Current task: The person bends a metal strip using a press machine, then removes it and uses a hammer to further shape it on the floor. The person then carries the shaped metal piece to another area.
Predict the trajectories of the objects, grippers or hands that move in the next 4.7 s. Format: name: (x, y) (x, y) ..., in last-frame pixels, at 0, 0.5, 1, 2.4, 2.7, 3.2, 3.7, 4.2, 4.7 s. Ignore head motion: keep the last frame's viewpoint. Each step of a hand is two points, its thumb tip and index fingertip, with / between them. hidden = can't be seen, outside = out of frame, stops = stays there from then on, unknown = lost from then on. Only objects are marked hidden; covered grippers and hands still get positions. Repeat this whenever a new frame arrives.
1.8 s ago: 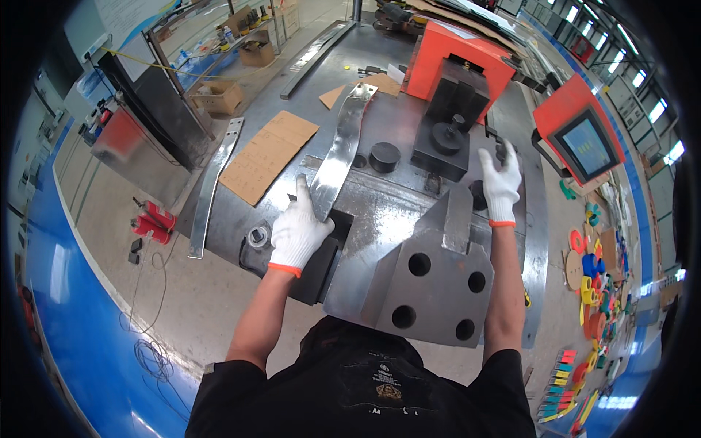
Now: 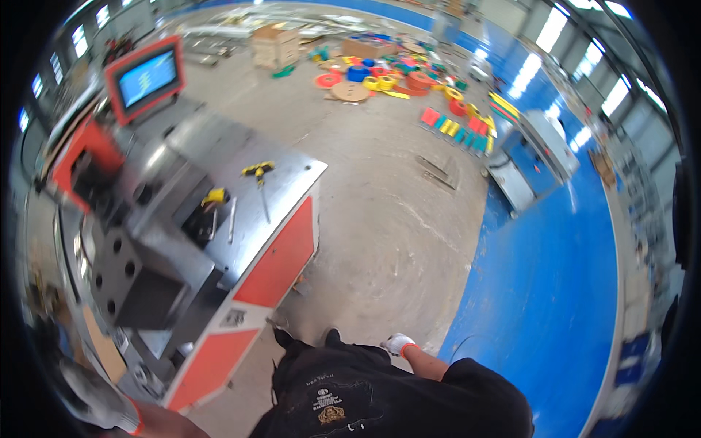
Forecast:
curved shiny metal strip with holes: (84, 254) (84, 254) (84, 254) (96, 309) (115, 364) (308, 368) (356, 230) (400, 222) (487, 213)
right hand: (379, 344)/(386, 346) (376, 332)/(378, 326) (376, 330)/(384, 329) (327, 323)/(329, 320) (373, 338)/(376, 335) (434, 356)/(435, 360) (439, 332)/(440, 339) (465, 318)/(463, 324) (523, 285)/(517, 291)

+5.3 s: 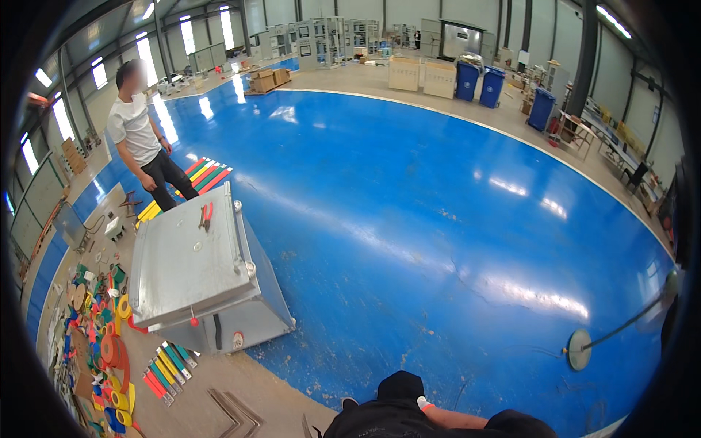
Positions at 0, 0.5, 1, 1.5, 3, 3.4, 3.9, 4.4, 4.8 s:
curved shiny metal strip with holes: (308, 428) (329, 356) (331, 292) (285, 230) (239, 158) (231, 155) (194, 146) (189, 148) (155, 156)
left hand: (309, 415)/(308, 421) (340, 364)/(346, 374) (338, 290)/(342, 306) (297, 232)/(296, 246) (246, 152)/(248, 158) (237, 150)/(239, 154) (203, 139)/(202, 144) (191, 144)/(194, 147) (160, 149)/(161, 152)
right hand: (382, 402)/(383, 399) (400, 289)/(399, 291) (381, 213)/(379, 216) (317, 126)/(316, 126) (219, 113)/(219, 118) (237, 118)/(240, 120) (234, 122)/(234, 124) (182, 126)/(184, 127) (173, 134)/(175, 134)

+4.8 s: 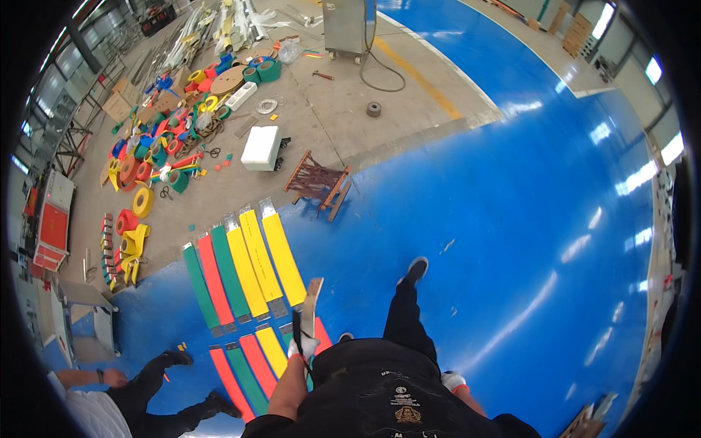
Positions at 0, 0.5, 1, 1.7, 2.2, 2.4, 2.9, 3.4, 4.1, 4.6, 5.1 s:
curved shiny metal strip with holes: (309, 312) (349, 192) (304, 106) (338, 109) stops
dark metal cylinder weight: (373, 108) (373, 108) (373, 108) (377, 97) (359, 95) (335, 74) (336, 104) (328, 64) (336, 94) (338, 82) (333, 97)
left hand: (323, 339)/(313, 336) (365, 215)/(353, 217) (319, 113)/(308, 117) (342, 112)/(331, 112) (333, 118)/(324, 119) stops
right hand: (444, 368)/(445, 371) (476, 144)/(480, 152) (400, 75)/(402, 71) (373, 99)/(380, 87) (356, 99)/(354, 89) (342, 77)/(333, 66) (337, 107)/(328, 99) (337, 59)/(330, 50) (338, 96)/(330, 85) (340, 84)/(332, 75) (337, 99)/(327, 93)

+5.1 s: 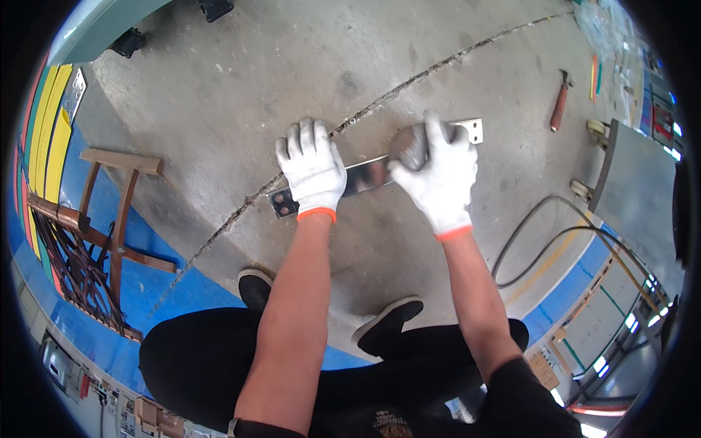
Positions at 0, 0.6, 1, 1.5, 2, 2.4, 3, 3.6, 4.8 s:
curved shiny metal strip with holes: (372, 174) (367, 169) (380, 172) (380, 170) (375, 171) (349, 182) (372, 174) (373, 180) (360, 184)
dark metal cylinder weight: (414, 150) (560, 221) (487, 167) (440, 190) (640, 303) (376, 145) (643, 301) (399, 111) (384, 137)
right hand: (399, 176)/(436, 122) (547, 252)/(595, 212) (472, 193)/(518, 162) (430, 194)/(480, 160) (592, 272)/(633, 240) (357, 166)/(392, 114) (639, 315)/(669, 291) (383, 136)/(426, 88) (367, 161)/(406, 110)

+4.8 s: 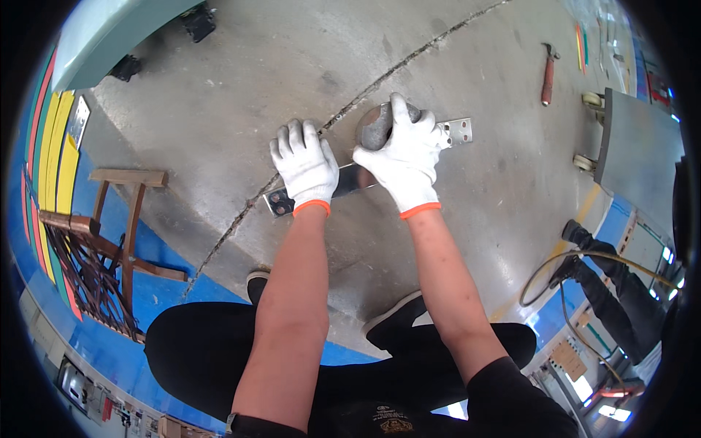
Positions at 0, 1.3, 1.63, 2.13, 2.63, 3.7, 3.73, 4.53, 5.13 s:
curved shiny metal strip with holes: (361, 175) (392, 211) stops
dark metal cylinder weight: (381, 127) (444, 239) (406, 246) (309, 226) (312, 214) (382, 189) (405, 191) (365, 117) (640, 339)
left hand: (321, 141)/(309, 120) (384, 207)/(364, 197) (298, 209)/(304, 171) (300, 259)/(313, 202) (316, 240)/(336, 198) (355, 213)/(410, 144) (366, 212)/(447, 147) (365, 133)/(380, 82) (517, 332)/(630, 242)
right hand: (367, 152)/(400, 99) (430, 245)/(475, 228) (379, 267)/(434, 227) (307, 250)/(336, 191) (512, 377)/(531, 353) (416, 325)/(419, 311) (418, 323)/(420, 308) (400, 300)/(407, 286) (377, 284)/(392, 277)

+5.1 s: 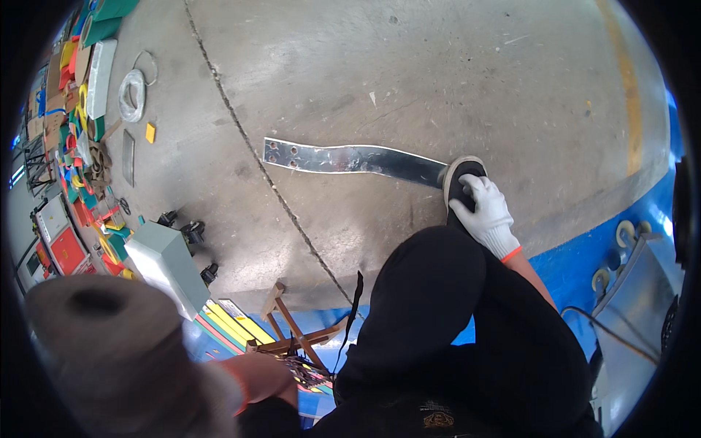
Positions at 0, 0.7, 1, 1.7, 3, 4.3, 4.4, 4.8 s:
dark metal cylinder weight: (109, 345) (340, 151) (106, 314) (345, 171) (268, 144) (283, 194) (199, 243) (342, 162)
left hand: (191, 325)/(112, 293) (354, 168)/(310, 123) (171, 298)/(127, 273) (362, 184)/(322, 146) (273, 140)/(233, 121) (292, 206)/(238, 169) (214, 270)/(135, 228) (353, 178)/(323, 135)

